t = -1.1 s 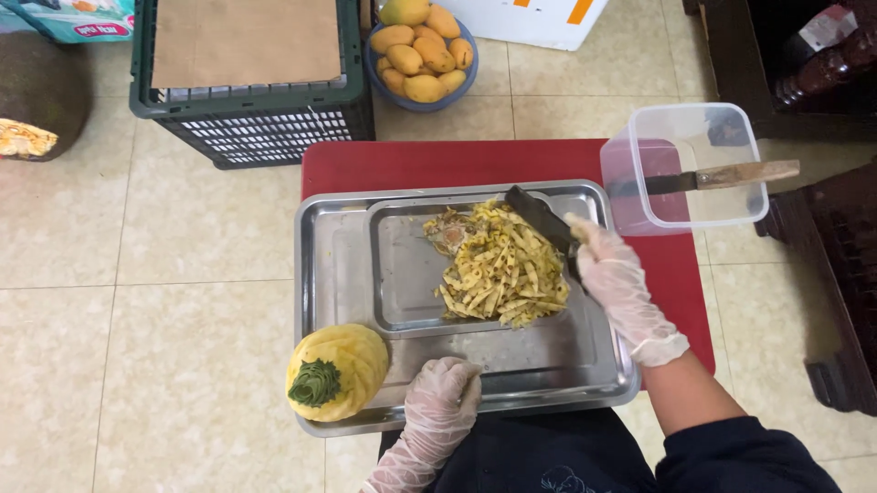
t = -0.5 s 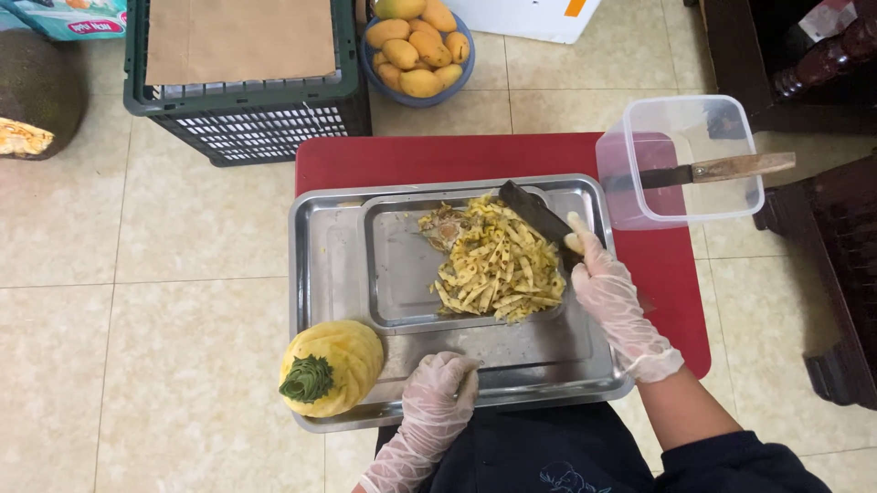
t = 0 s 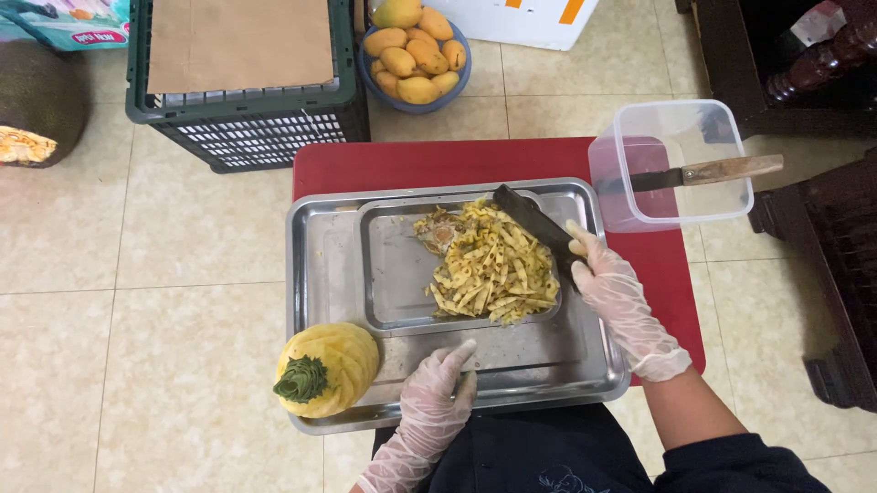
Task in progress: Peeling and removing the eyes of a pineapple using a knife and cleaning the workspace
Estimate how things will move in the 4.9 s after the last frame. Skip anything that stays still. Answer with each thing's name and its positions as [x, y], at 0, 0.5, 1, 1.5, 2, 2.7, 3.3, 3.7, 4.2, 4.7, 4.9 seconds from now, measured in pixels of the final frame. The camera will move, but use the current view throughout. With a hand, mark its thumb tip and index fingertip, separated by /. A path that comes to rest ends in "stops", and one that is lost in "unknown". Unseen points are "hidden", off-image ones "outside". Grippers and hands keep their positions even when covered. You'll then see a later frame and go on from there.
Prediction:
broad knife with reddish wooden handle: [551, 236] [556, 240] [552, 274] [550, 282] [554, 272] [577, 261] [586, 247] [607, 255] [602, 262] [588, 231] [588, 231]
left hand: [468, 376]/[473, 343] [480, 372]/[472, 367] [479, 329]/[506, 289] [463, 310]/[485, 254] [521, 296]/[539, 279] [487, 301]/[490, 263] [497, 297]/[494, 290] [491, 298]/[480, 300] [501, 355]/[486, 379] [293, 409]/[317, 412] [351, 422]/[330, 395]
right hand: [579, 267]/[571, 223] [605, 291]/[597, 248] [590, 324]/[575, 301] [582, 332]/[567, 308] [579, 321]/[569, 297] [596, 315]/[585, 289] [595, 296]/[589, 277] [604, 303]/[614, 272] [608, 304]/[619, 266] [682, 338]/[693, 345] [679, 338]/[691, 340]

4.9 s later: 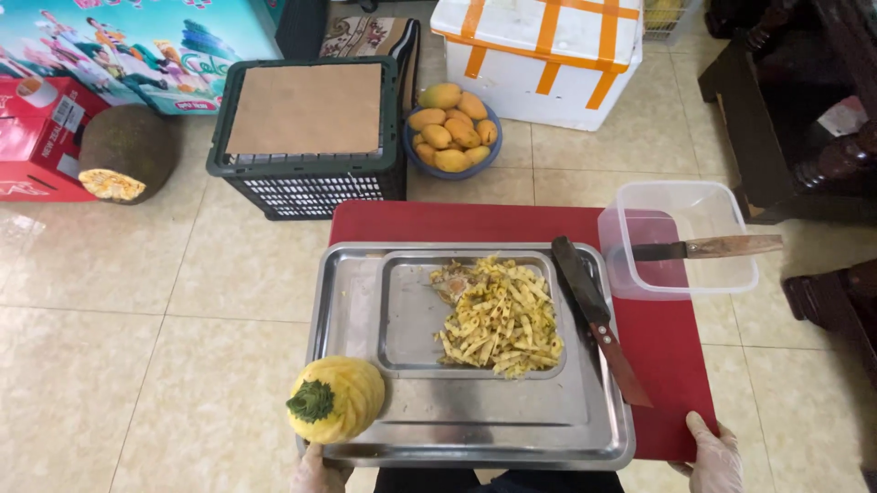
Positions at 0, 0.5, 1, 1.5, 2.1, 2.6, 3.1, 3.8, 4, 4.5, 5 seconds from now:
broad knife with reddish wooden handle: [596, 316] [596, 316] [596, 316] [596, 316] [596, 316] [596, 316] [580, 286] [585, 285] [584, 285] [583, 286] [537, 280]
peeled pineapple with green crown: [337, 398] [337, 398] [337, 398] [337, 398] [337, 398] [337, 398] [335, 360] [352, 319] [388, 276] [408, 275] [405, 276]
left hand: [354, 462]/[338, 431] [327, 409]/[321, 410] [330, 409]/[326, 412] [331, 409]/[320, 410] [339, 446]/[342, 444] [366, 428]/[355, 450] [339, 372]/[300, 332] [362, 308]/[327, 277] [400, 273]/[373, 240] [420, 267]/[397, 236] [415, 293]/[340, 233]
right hand: [690, 412]/[705, 417] [681, 388]/[694, 388] [685, 387]/[701, 386] [688, 384]/[706, 385] [569, 323]/[570, 299] [556, 303]/[567, 263] [583, 335]/[602, 289] [594, 331]/[601, 296] [591, 330]/[600, 294] [589, 329]/[598, 293] [542, 324]/[549, 286]

